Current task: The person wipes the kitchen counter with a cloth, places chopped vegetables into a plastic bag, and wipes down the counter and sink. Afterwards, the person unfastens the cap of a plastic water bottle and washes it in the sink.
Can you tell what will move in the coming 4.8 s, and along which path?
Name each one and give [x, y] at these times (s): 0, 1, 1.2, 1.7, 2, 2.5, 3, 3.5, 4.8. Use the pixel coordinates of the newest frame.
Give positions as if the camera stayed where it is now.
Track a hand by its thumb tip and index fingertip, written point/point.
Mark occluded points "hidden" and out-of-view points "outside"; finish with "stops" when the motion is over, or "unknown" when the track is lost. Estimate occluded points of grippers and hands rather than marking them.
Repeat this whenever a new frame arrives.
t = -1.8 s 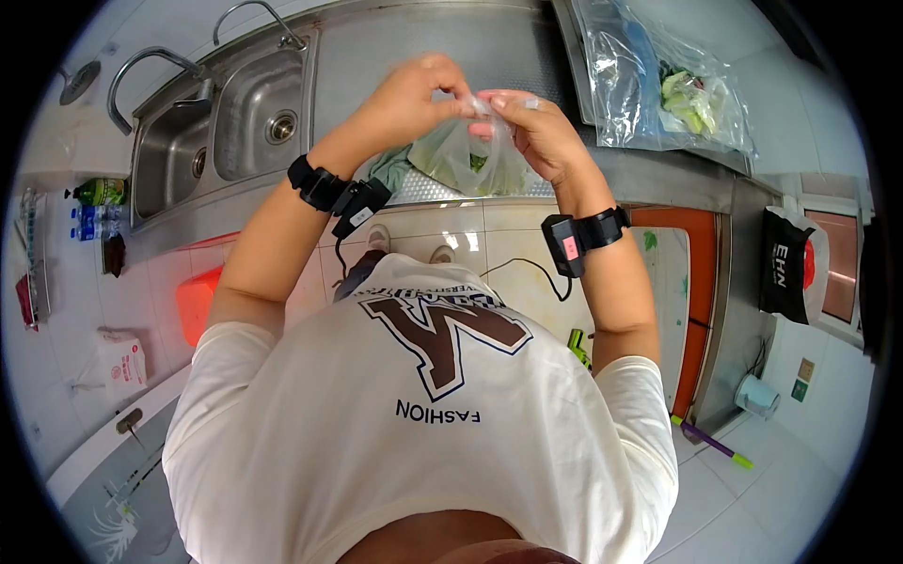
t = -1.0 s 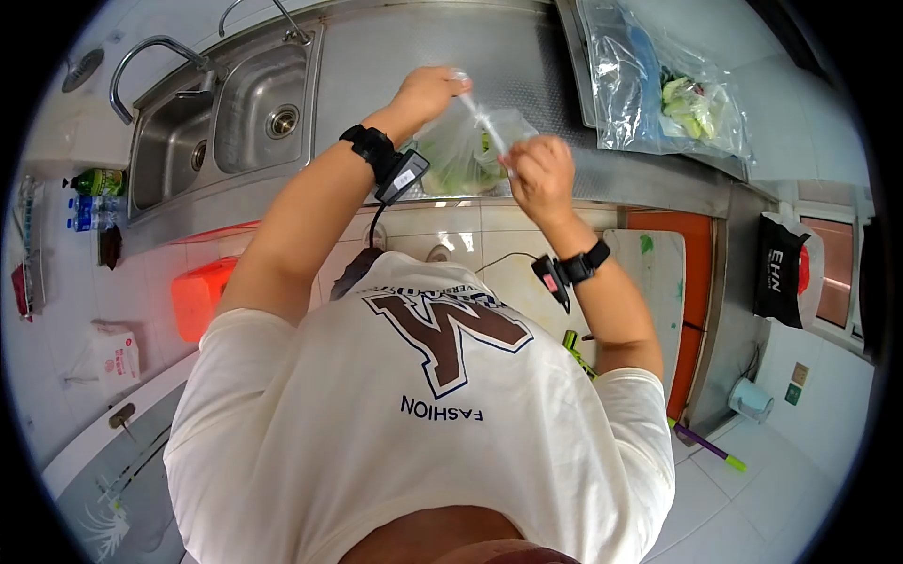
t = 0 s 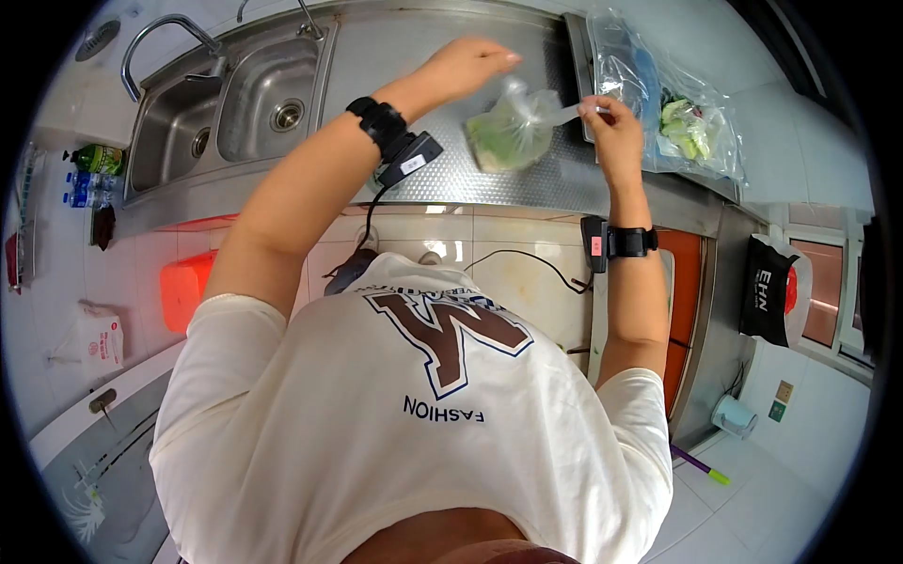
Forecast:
green cleaning cloth: hidden [349, 126] [346, 126] [350, 110] [352, 109] [341, 68] [290, 86] [363, 92] [478, 34]
left hand: [517, 59]/[508, 64] [343, 143]/[350, 115] [334, 139]/[345, 116] [340, 113]/[352, 100] [340, 99]/[350, 95] [322, 46]/[335, 47] [265, 63]/[286, 62] [359, 111]/[372, 81] [474, 58]/[481, 44]
right hand: [580, 113]/[586, 105] [557, 174]/[581, 178] [559, 172]/[580, 176] stops

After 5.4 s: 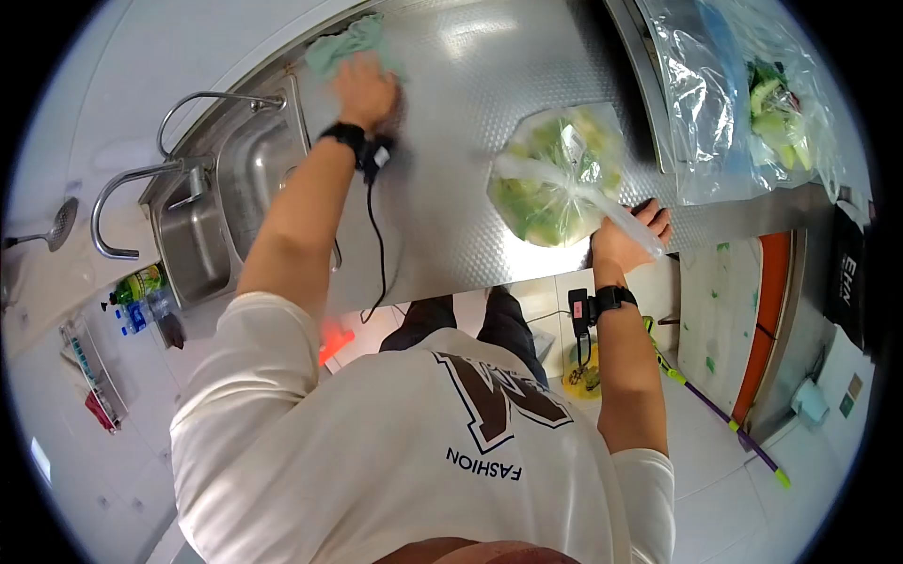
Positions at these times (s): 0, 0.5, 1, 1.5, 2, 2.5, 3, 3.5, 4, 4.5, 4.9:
small clear bag of chopped vegetables: [556, 176] [556, 176] [556, 176] [521, 166] [339, 143] [345, 136] stops
green cleaning cloth: [353, 51] [395, 228] [443, 242] [385, 241] [386, 240] [413, 249] [620, 204] [444, 122] [438, 258] [480, 247] [381, 241]
left hand: [393, 79]/[377, 57] [388, 263]/[381, 231] [434, 280]/[435, 263] [381, 261]/[374, 236] [382, 262]/[374, 235] [417, 272]/[420, 238] [616, 235]/[641, 218] [455, 149]/[438, 116] [429, 295]/[422, 261] [506, 289]/[506, 253] [391, 276]/[365, 248]
right hand: [629, 209]/[658, 200] [620, 205]/[656, 202] [615, 218]/[651, 192] [482, 156]/[497, 131] [357, 173]/[346, 123] [639, 204]/[667, 193] stops

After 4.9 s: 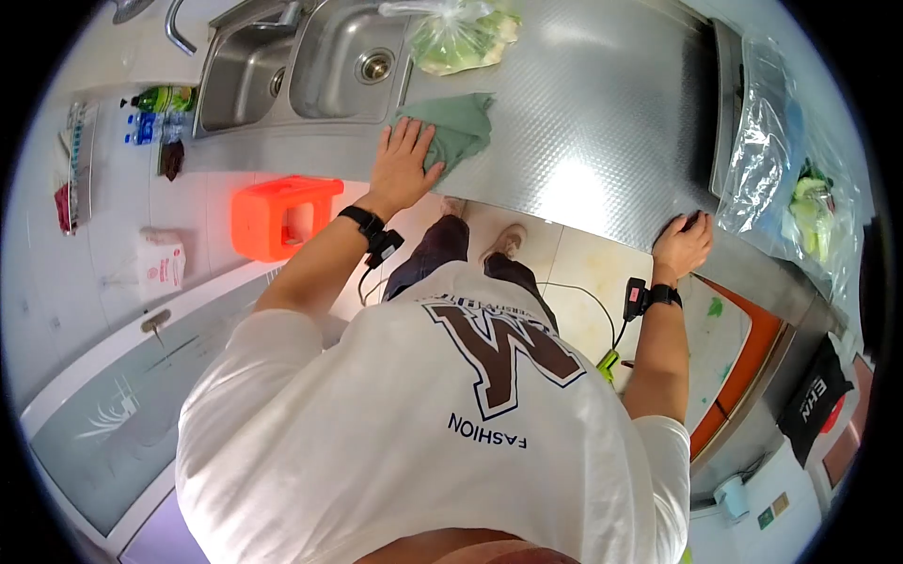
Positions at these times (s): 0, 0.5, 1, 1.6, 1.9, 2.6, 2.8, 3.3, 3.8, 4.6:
green cleaning cloth: [449, 128] [446, 134] [573, 143] [592, 151] [672, 127] [566, 4] [670, 44] [687, 85] [733, 264] [663, 179]
left hand: [440, 164]/[430, 128] [441, 177]/[435, 134] [581, 186]/[582, 139] [491, 127]/[490, 92] stops
right hand: [686, 215]/[704, 212] [684, 218]/[700, 214] [684, 218]/[701, 213] [572, 155]/[582, 132] [651, 112]/[681, 113] [528, 17]/outside [651, 34]/[674, 33] [658, 88]/[682, 80] [709, 231]/[727, 238] [619, 161]/[645, 150]

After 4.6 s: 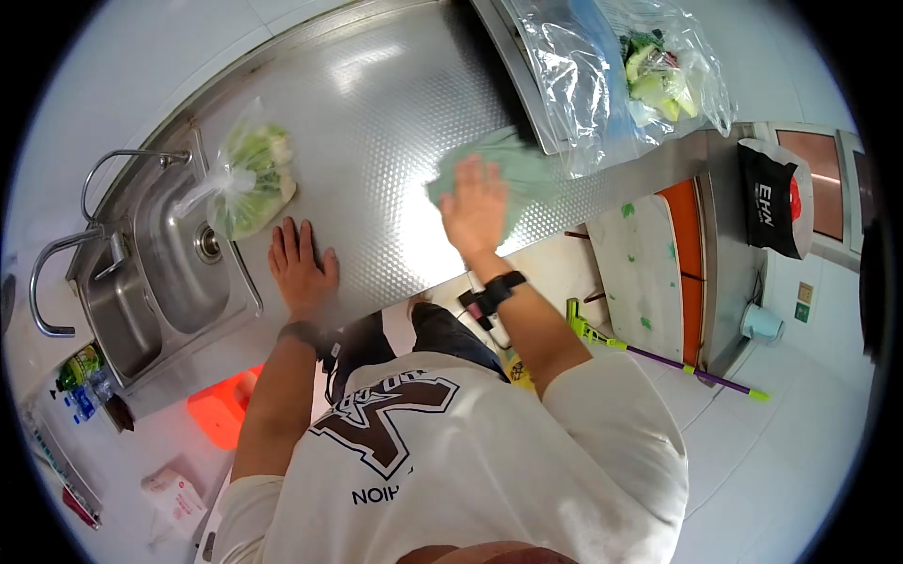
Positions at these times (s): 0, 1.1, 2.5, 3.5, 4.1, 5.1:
green cleaning cloth: [495, 176] [496, 57] [496, 45] [620, 183] [614, 184] [360, 181]
right hand: [447, 192]/[464, 162] [496, 65]/[493, 40] [496, 63]/[503, 52] [596, 183]/[605, 175] [576, 178]/[593, 168] [379, 211]/[365, 180]

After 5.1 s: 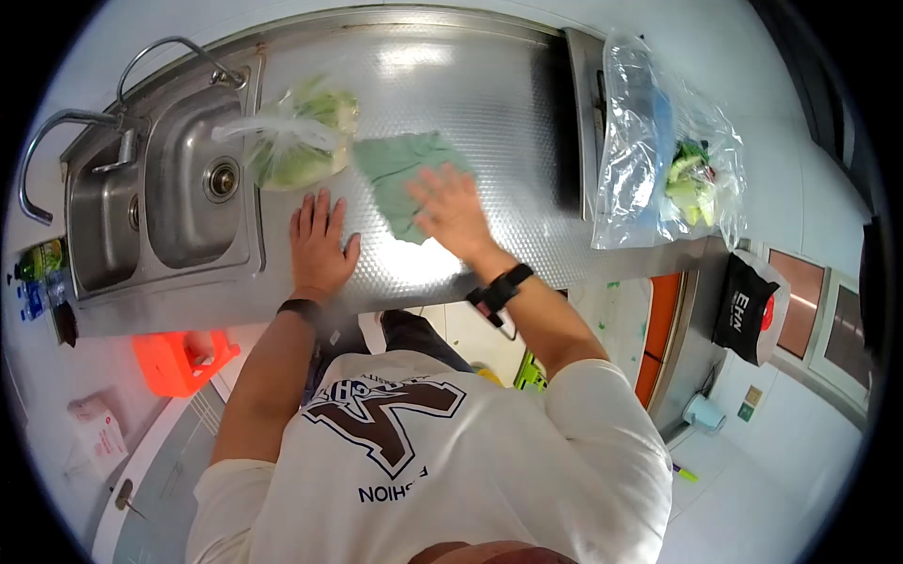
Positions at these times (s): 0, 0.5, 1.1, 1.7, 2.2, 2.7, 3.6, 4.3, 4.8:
green cleaning cloth: [411, 180] [416, 57] [487, 112] [613, 259] [532, 249] [433, 252] [266, 268] [263, 198] [263, 110]
right hand: [419, 216]/[416, 181] [371, 85]/[380, 56] [458, 136]/[468, 110] [601, 244]/[622, 243] [518, 254]/[543, 254] [398, 293]/[403, 248] [241, 268]/[247, 234] [243, 188]/[245, 152] [246, 114]/[256, 77]

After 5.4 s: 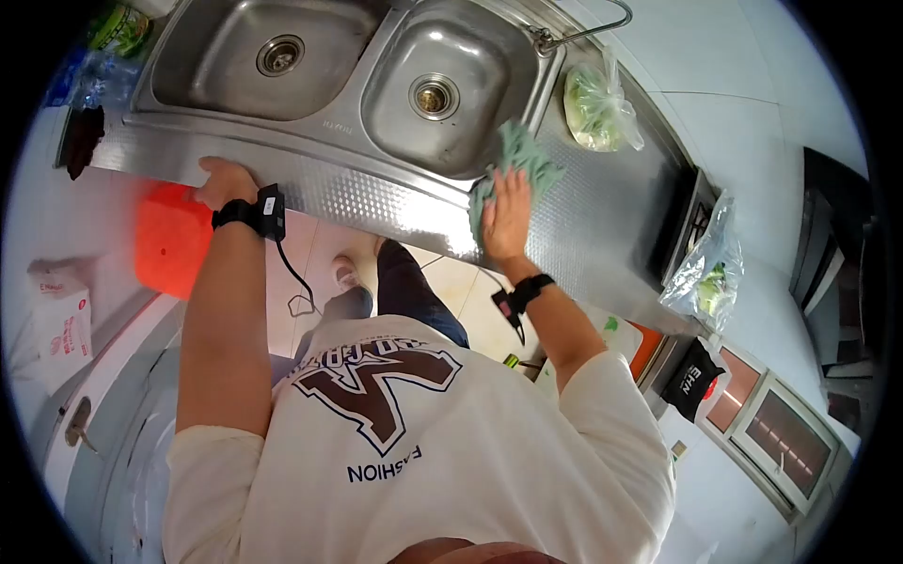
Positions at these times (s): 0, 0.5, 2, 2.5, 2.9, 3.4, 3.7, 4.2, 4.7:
green cleaning cloth: [514, 176] [313, 130] [573, 198] stops
right hand: [488, 201]/[499, 170] [288, 189]/[271, 152] [534, 40]/[524, 23] [532, 37]/[526, 31] [529, 35]/[523, 28] [524, 37]/[528, 36] [521, 31]/[521, 33] [558, 92]/[547, 70] [544, 56]/[578, 35]

